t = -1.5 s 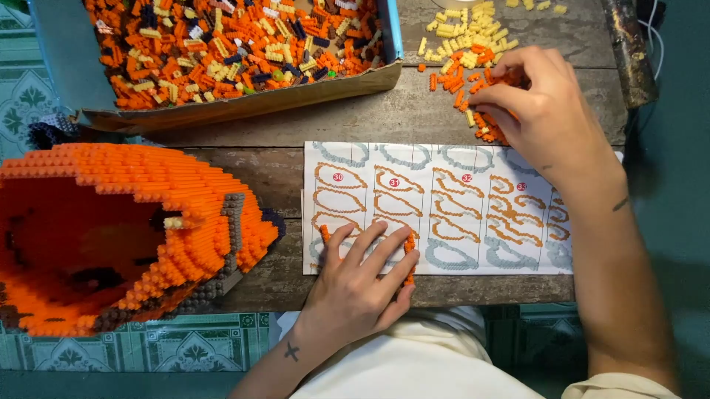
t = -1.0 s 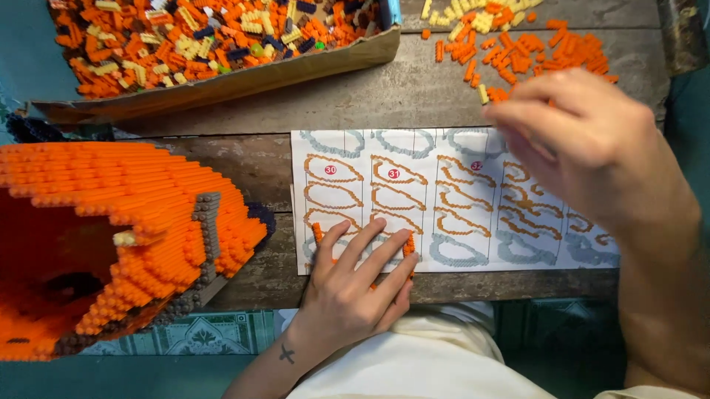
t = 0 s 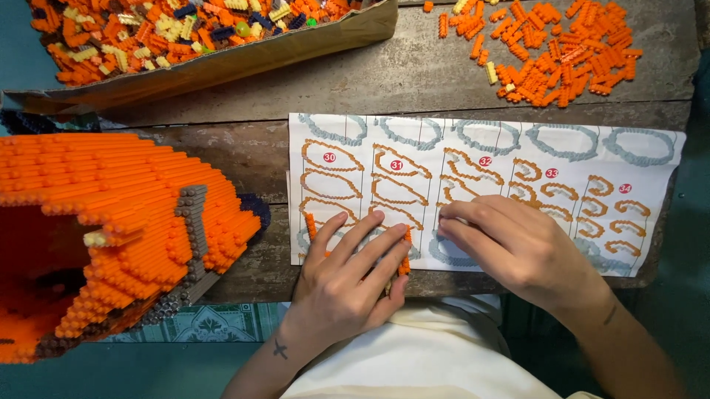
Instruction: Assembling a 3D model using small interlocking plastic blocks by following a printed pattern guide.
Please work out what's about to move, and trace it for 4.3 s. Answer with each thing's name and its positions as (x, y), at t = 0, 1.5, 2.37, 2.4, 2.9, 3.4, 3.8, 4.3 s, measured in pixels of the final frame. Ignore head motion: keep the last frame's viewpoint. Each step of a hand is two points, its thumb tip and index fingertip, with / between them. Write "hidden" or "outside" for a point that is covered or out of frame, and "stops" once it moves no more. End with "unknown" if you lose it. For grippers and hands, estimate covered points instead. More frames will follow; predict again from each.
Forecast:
curved chain of orange blocks: (404, 264) (400, 268) (382, 283) (349, 241) (353, 229) (348, 209) (347, 208) (339, 207)
left hand: (406, 273)/(408, 245) (400, 273)/(403, 243) (405, 274)/(409, 267) (404, 272)/(408, 271) (393, 268)/(400, 266) (379, 256)/(388, 245) (399, 247)/(406, 240) (382, 249)/(394, 242)
right hand: (448, 235)/(448, 224) (416, 247)/(412, 233) (505, 80)/(515, 65) (507, 78)/(515, 66) (526, 74)/(516, 54) (508, 68)/(505, 67) (533, 72)/(531, 64) (506, 70)/(518, 67)

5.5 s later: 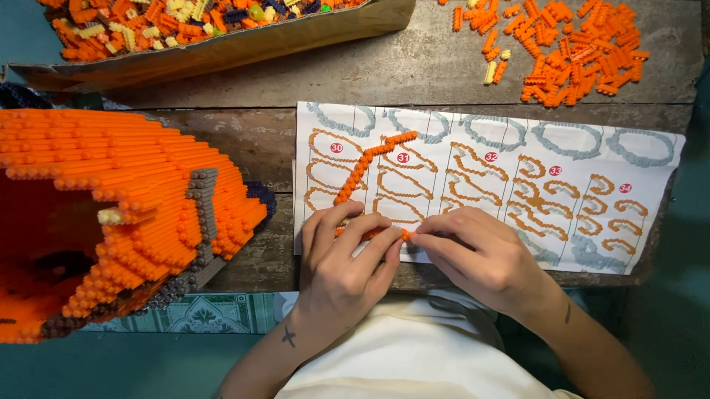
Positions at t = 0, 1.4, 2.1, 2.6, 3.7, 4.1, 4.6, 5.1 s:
curved chain of orange blocks: (343, 197) (341, 196) (340, 198) (340, 199) (383, 254) (420, 279) (451, 228) (465, 280)
small orange block: hidden (493, 84) (422, 234) (422, 235) hidden hidden hidden hidden
left hand: (396, 236)/(397, 232) (386, 238)/(392, 234) (399, 238)/(399, 233) (398, 238)/(399, 234) (361, 257)/(375, 250) (405, 299)/(415, 265) (452, 286)/(467, 275) (417, 207)/(425, 201)
right hand: (423, 244)/(416, 236) (503, 80)/(511, 80) (436, 246)/(432, 234) (436, 247)/(430, 235) (456, 235)/(443, 221) (436, 214)/(432, 202) (429, 216)/(433, 200) (440, 206)/(434, 195)

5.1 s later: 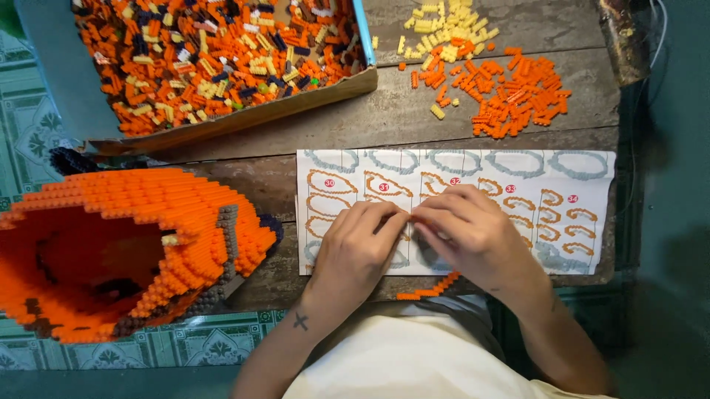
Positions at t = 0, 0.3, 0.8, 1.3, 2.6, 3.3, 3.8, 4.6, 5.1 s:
curved chain of orange blocks: (446, 283) (475, 242) (470, 239) (468, 232) (431, 279) (429, 281) (421, 293) (417, 293) (425, 291)
left hand: (398, 223)/(405, 218) (400, 226)/(403, 216) (379, 221)/(387, 206) (393, 266)/(390, 260) (392, 239)/(390, 237) (392, 235)/(385, 229) (392, 231)/(387, 231) (391, 230)/(387, 232) (386, 234)/(388, 230)
right hand: (418, 221)/(411, 213) (499, 108)/(500, 106) (490, 67)/(488, 72) (400, 266)/(396, 252) (420, 230)/(417, 212) (421, 228)/(415, 216) (409, 240)/(405, 232) (410, 237)/(401, 229) (417, 239)/(409, 228)

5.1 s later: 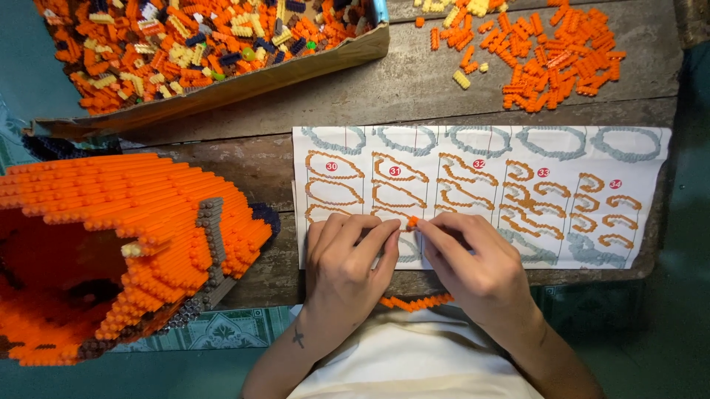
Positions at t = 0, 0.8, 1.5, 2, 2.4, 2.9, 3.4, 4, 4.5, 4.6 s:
curved chain of orange blocks: (442, 298) (498, 280) (491, 286) (471, 292) (469, 292) (460, 291) stops
left hand: (396, 228)/(398, 225) (444, 72)/(456, 74) (425, 185)/(415, 182) (394, 232)/(397, 221) (399, 234)/(396, 224) (399, 224)/(400, 216) stops
right hand: (432, 235)/(423, 222) (471, 205)/(467, 191) (461, 213)/(453, 210) (431, 229)/(425, 223) (425, 232)/(423, 224) (421, 233)/(421, 224) (422, 232)/(417, 226) stops

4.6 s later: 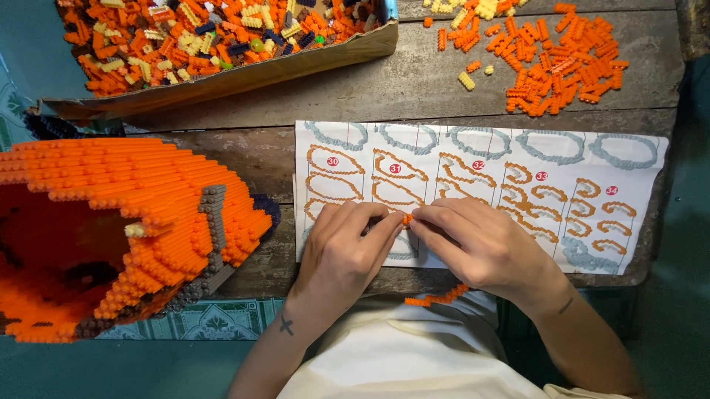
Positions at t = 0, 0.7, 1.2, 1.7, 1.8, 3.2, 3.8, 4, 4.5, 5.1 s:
small orange block: (474, 67) hidden hidden (373, 203) (370, 208) (386, 212) (389, 212) (389, 212) (389, 212) hidden
left hand: (398, 220)/(401, 218) (442, 95)/(462, 92) (450, 90)/(471, 93) (369, 213)/(370, 207) (367, 217)/(367, 206) (385, 218)/(382, 216) (386, 217)/(381, 214) (386, 217)/(380, 215) (385, 218)/(382, 219) (411, 209)/(404, 215)
right hand: (421, 224)/(416, 226) (413, 231)/(415, 228) (417, 235)/(435, 240) (436, 224)/(432, 217) (430, 220)/(429, 215) (414, 219)/(413, 211) (403, 222)/(401, 213) (403, 223)/(401, 213) (406, 223)/(400, 214) (411, 224)/(413, 215)

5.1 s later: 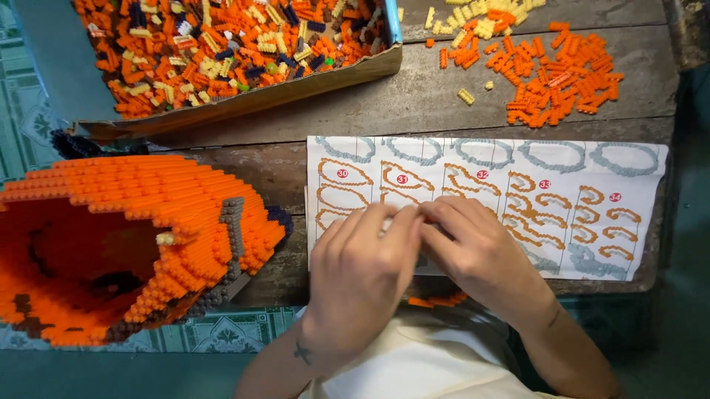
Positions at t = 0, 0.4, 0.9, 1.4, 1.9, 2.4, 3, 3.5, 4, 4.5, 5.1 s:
left hand: (418, 218)/(411, 225) (500, 79)/(494, 97) (518, 85)/(517, 98) (393, 206)/(395, 201) (377, 220)/(385, 214) (385, 222)/(390, 216) (385, 221)/(387, 219) (463, 163)/(472, 170) (512, 96)/(506, 103) (387, 202)/(391, 192) (377, 228)/(374, 223)
right hand: (418, 234)/(420, 225) (425, 232)/(420, 227) (425, 228)/(430, 225) (425, 222)/(416, 215) (409, 230)/(408, 219) (410, 224)/(404, 220) (407, 227)/(398, 220) (412, 239)/(430, 237) (420, 230)/(432, 243) (413, 228)/(416, 219) (413, 223)/(416, 207)

